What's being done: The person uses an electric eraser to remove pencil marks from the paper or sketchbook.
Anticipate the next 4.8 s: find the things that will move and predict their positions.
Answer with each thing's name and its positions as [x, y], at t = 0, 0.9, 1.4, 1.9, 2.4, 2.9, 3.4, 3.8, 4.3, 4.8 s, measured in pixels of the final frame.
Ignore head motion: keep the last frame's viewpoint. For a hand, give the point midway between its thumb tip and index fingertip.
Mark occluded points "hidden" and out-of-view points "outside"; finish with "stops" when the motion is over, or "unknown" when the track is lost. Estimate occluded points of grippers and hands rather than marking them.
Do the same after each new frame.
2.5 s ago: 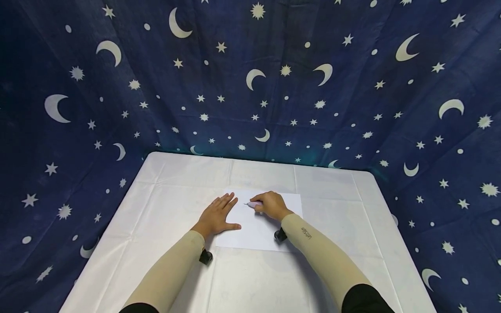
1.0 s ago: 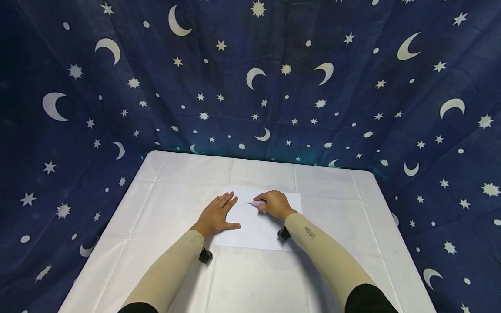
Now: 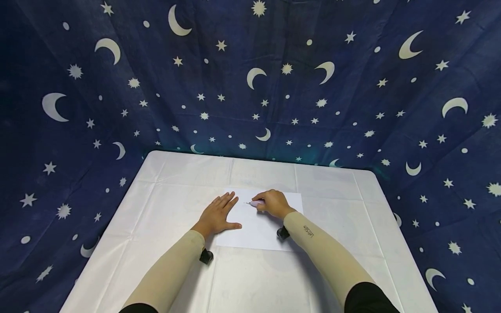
lavender pen-shaped eraser: [257, 203] [253, 202] [256, 202] [260, 203] [254, 203] [258, 203] [262, 203] [256, 202] [255, 203] [272, 200]
right hand: [255, 205] [252, 204] [256, 204] [260, 205] [254, 204] [258, 204] [261, 205] [256, 205] [254, 204] [270, 201]

